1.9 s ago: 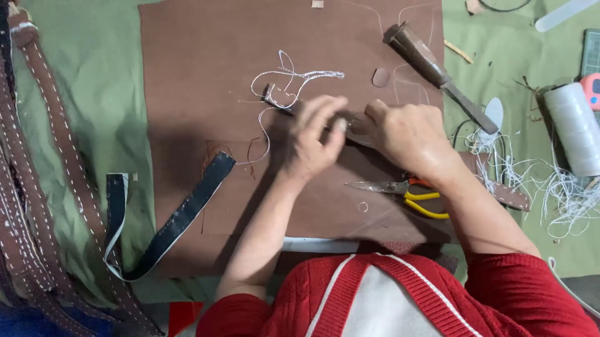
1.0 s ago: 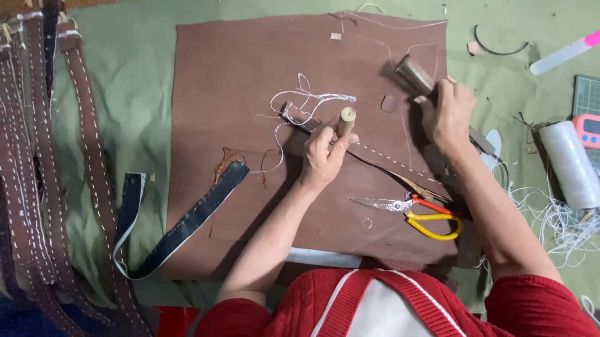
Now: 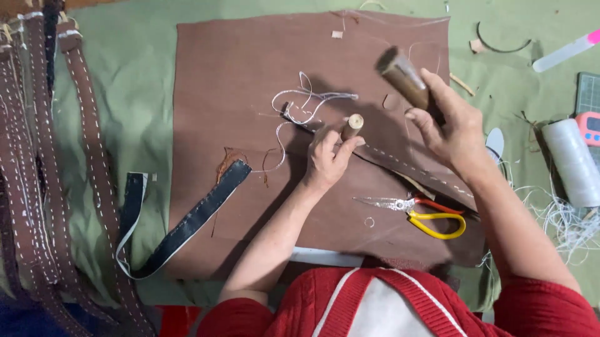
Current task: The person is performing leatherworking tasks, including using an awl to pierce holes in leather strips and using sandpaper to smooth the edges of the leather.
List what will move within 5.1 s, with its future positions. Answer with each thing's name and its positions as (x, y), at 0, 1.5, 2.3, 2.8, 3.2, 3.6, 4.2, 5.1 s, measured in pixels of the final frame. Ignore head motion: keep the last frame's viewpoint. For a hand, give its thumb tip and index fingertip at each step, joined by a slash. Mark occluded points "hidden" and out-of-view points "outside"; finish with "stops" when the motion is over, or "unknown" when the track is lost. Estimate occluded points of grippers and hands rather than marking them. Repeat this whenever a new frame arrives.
chisel with dark wooden handle: (431, 107) (444, 124) stops
awl with light wooden handle: (352, 129) (382, 162) (384, 163) (376, 171) (378, 156) (381, 159) (383, 163) (373, 159)
brown leather strap with white stitching and loose thread: (386, 159) (370, 155) (368, 187) (361, 196) (364, 187) stops
left hand: (361, 141)/(346, 138) (335, 135)/(333, 146) (347, 132)/(345, 138) (345, 135)/(344, 140) (338, 129)/(330, 118) (350, 145)/(350, 128) stops
right hand: (407, 115)/(423, 72) (384, 178)/(379, 161) (387, 172)/(379, 155) (386, 168)/(373, 163) (374, 169)/(379, 147) (381, 168)/(377, 151) (384, 171)/(380, 156) (381, 162)/(372, 157)

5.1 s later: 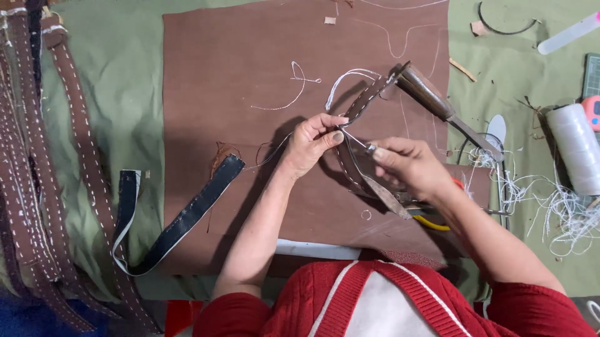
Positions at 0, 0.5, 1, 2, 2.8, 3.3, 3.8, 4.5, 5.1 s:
brown leather strap with white stitching and loose thread: (361, 183) (365, 188) (356, 178) (348, 190) (344, 184) (342, 189) (350, 185) stops
left hand: (344, 135)/(345, 120) (354, 144)/(356, 129) (340, 130)/(337, 119) (344, 146)/(347, 132) (338, 131)/(337, 129) (338, 133)/(338, 137) (342, 132)/(341, 150) (335, 137)/(323, 146) (339, 149)/(340, 148)
right hand: (378, 152)/(369, 146) (375, 149)/(368, 147) (371, 146)/(360, 131) (378, 161)/(364, 150) (374, 158)/(370, 145) (375, 164)/(366, 154) (387, 159)/(375, 145) stops

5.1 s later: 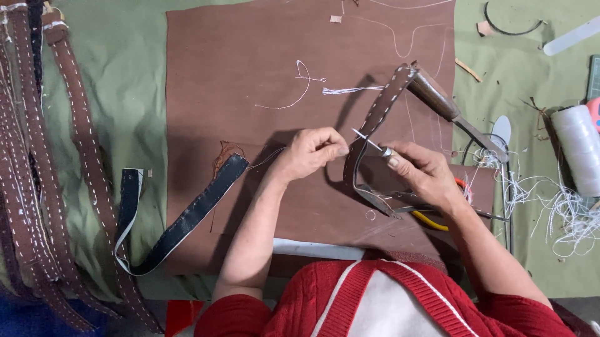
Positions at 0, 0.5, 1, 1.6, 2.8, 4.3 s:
awl with light wooden handle: (386, 153) (377, 152) (380, 153) (384, 165) (395, 165) (391, 163)
brown leather strap with white stitching and loose thread: (353, 185) (347, 182) (347, 183) (360, 198) (371, 196) (357, 192)
left hand: (345, 149)/(346, 147) (333, 123)/(332, 124) (342, 129)/(325, 125) (356, 165)/(355, 160) (364, 153)/(360, 156) (353, 135)/(357, 138)
right hand: (390, 157)/(381, 145) (378, 161)/(375, 149) (381, 160)/(378, 148) (390, 176)/(381, 158) (412, 166)/(389, 158) (387, 172)/(387, 156)

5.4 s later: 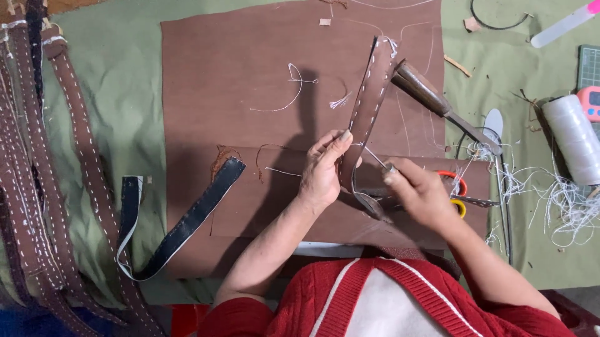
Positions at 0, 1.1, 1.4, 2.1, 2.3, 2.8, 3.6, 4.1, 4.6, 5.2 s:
awl with light wooden handle: (388, 168) (385, 167) (390, 168) (382, 166) (373, 153) (371, 161) (370, 124) (359, 135) (373, 145) (352, 128)
brown leather strap with white stitching and loose thread: (351, 189) (348, 189) (343, 188) (341, 188) (348, 177) (347, 178) (344, 156) (337, 149) stops
left hand: (348, 135)/(351, 137) (347, 128)/(357, 139) (346, 126)/(360, 140) (342, 123)/(353, 132) (363, 146)/(333, 107) (334, 129)/(339, 115) (354, 90)/(350, 91) (325, 83)/(335, 81) (297, 76)/(313, 66) (313, 79)/(337, 68)
right hand: (386, 177)/(381, 164) (384, 174)/(383, 167) (384, 178)/(391, 163) (375, 170)/(372, 160) (363, 163)/(365, 145) (366, 171)/(365, 150) (367, 138)/(371, 115) (354, 143)/(355, 126) (368, 152)/(370, 141) (345, 134)/(348, 124)

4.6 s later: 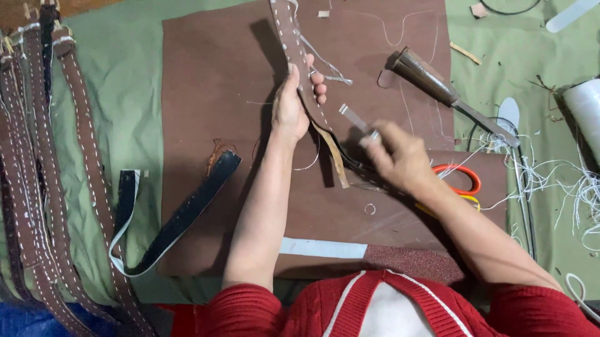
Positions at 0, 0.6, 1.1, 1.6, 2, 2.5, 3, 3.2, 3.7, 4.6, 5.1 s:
awl with light wooden handle: (371, 135) (349, 116) (348, 115) (351, 113) (351, 111) (328, 146) (354, 163) (344, 141) (336, 160) (450, 148) (509, 114)
brown leather strap with white stitching and loose thread: (331, 140) (331, 142) (331, 141) (332, 143) (332, 144) (329, 132) (329, 141) (330, 141) (323, 135) (399, 149) (421, 131)
left hand: (292, 66)/(310, 58) (307, 66)/(333, 56) (314, 67)/(342, 58) (320, 68)/(349, 62) (325, 66)/(357, 75) (332, 68)/(349, 84) (302, 60)/(332, 56) (298, 61)/(320, 52) (288, 63)/(304, 53) (176, 72)/(182, 55) (128, 89)/(109, 86)
right hand: (366, 142)/(368, 131) (341, 123)/(345, 112) (343, 120)/(350, 113) (339, 119)/(342, 105) (340, 117)/(345, 104) (325, 157)/(324, 142) (331, 178)/(349, 160) (335, 155)/(347, 145) (333, 181)/(343, 167) (441, 173)/(446, 159) (494, 138)/(514, 135)

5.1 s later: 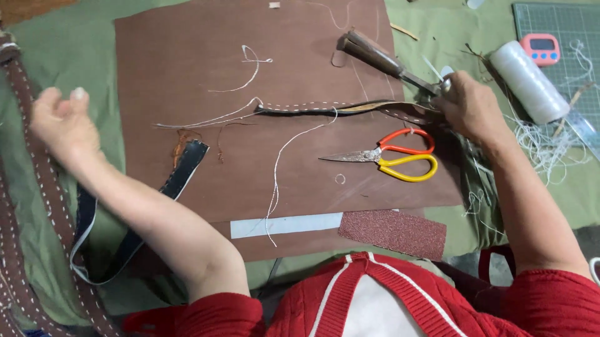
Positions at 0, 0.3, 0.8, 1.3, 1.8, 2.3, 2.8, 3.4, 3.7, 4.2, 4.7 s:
awl with light wooden handle: (445, 82) (458, 93) (463, 101) (472, 98) stops
brown leather strap with white stitching and loose thread: (375, 106) (381, 116) (383, 116) (328, 100) (331, 107) stops
left hand: (79, 91)/(57, 89) (152, 24)/(138, 6) (341, 103)/(351, 108) (271, 92)/(276, 87) (327, 102)/(334, 94) (333, 108)/(332, 105) (336, 110)/(335, 107) (335, 108)/(336, 107) (335, 107)/(337, 98) (335, 107)/(337, 103) (334, 110)/(337, 107)
right hand: (436, 102)/(452, 97) (443, 102)/(459, 92) (456, 103)/(465, 96) (367, 118)/(369, 102) (365, 122)/(363, 116) (365, 121)/(363, 114) (364, 119)/(363, 114) (362, 121)/(362, 112) (361, 121)/(362, 112) (358, 118)/(359, 108) (347, 118)/(348, 111)

